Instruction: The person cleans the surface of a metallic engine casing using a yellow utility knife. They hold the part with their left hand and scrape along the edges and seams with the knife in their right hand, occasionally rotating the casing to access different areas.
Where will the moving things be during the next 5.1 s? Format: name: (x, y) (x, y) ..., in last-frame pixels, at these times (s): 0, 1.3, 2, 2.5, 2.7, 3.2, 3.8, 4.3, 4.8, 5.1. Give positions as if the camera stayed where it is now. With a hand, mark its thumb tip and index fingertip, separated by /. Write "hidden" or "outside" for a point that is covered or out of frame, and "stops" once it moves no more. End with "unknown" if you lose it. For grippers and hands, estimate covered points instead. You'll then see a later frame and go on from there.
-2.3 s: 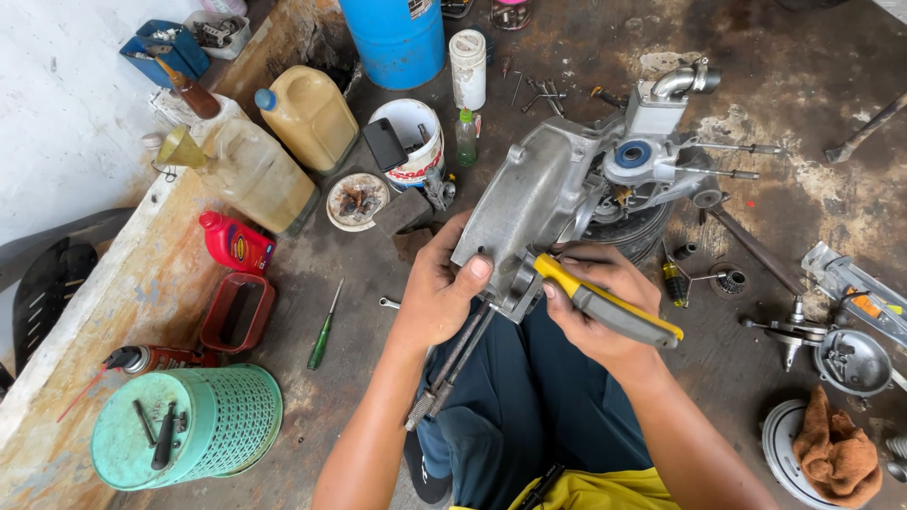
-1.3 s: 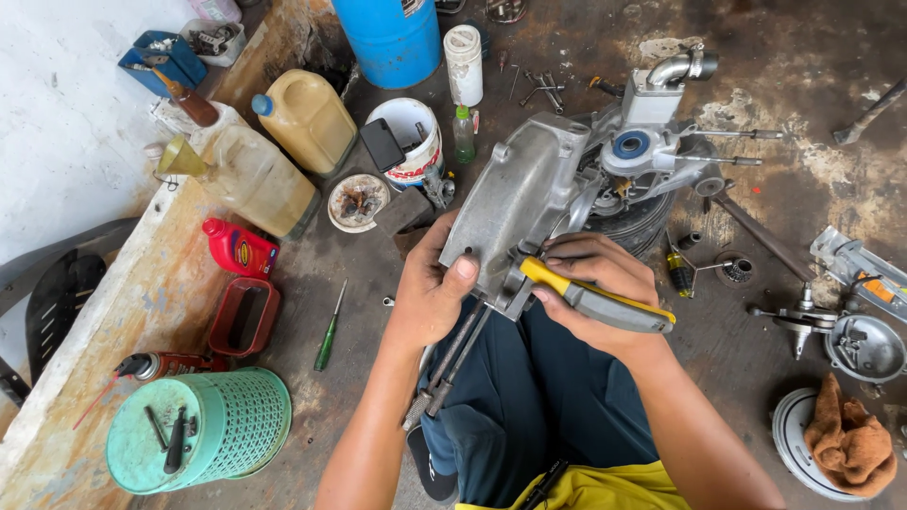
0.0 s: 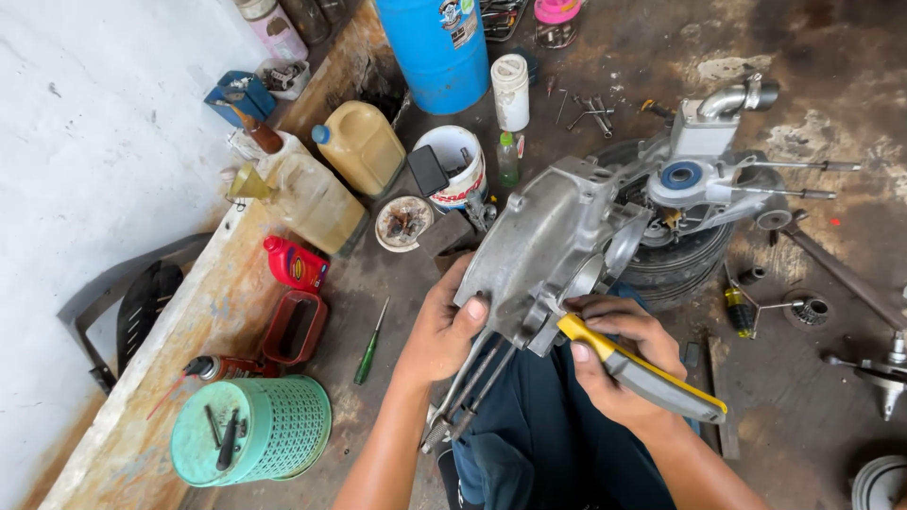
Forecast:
yellow utility knife: (638, 368) (606, 342) (605, 351) (606, 355) (608, 356) (540, 377) (652, 381) (679, 335) stops
left hand: (483, 303)/(495, 261) (470, 295)/(484, 259) (472, 301)/(489, 264) (476, 305)/(491, 264) (478, 307)/(493, 266) (483, 302)/(487, 264) (460, 294)/(474, 258) (462, 295)/(472, 255) stops
right hand: (572, 344)/(595, 322) (550, 331)/(562, 313) (545, 334)/(554, 318) (545, 338)/(555, 324) (544, 342)/(552, 331) (524, 380)/(517, 314) (594, 365)/(589, 339) (633, 299)/(633, 291) (625, 294)/(631, 287) (626, 296)/(627, 288)

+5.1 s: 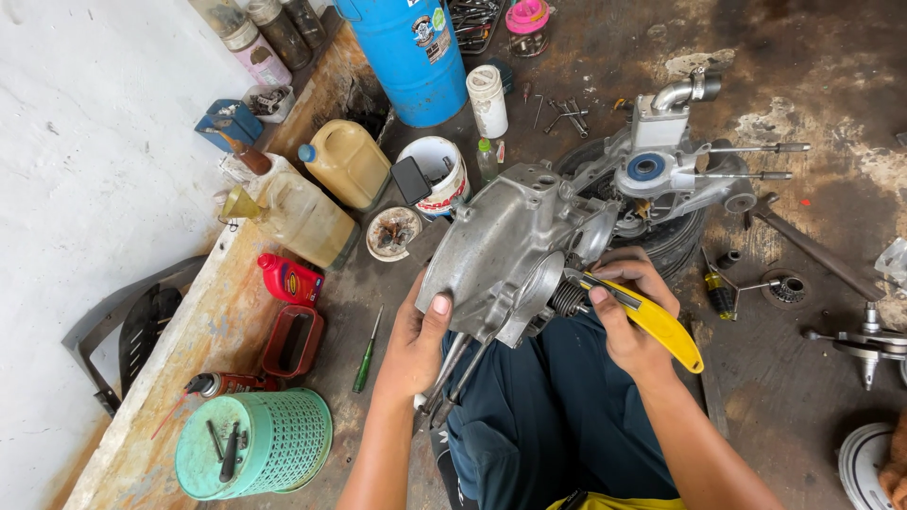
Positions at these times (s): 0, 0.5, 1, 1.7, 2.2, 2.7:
left hand: (442, 300)/(454, 261) (443, 301)/(455, 262) (444, 301)/(456, 261) (436, 294)/(448, 256) (428, 294)/(439, 253) (422, 292)/(430, 251)
right hand: (596, 286)/(598, 279) (600, 286)/(598, 280) (605, 287)/(600, 279) (634, 280)/(610, 272) (638, 278)/(604, 272) (641, 277)/(609, 272)

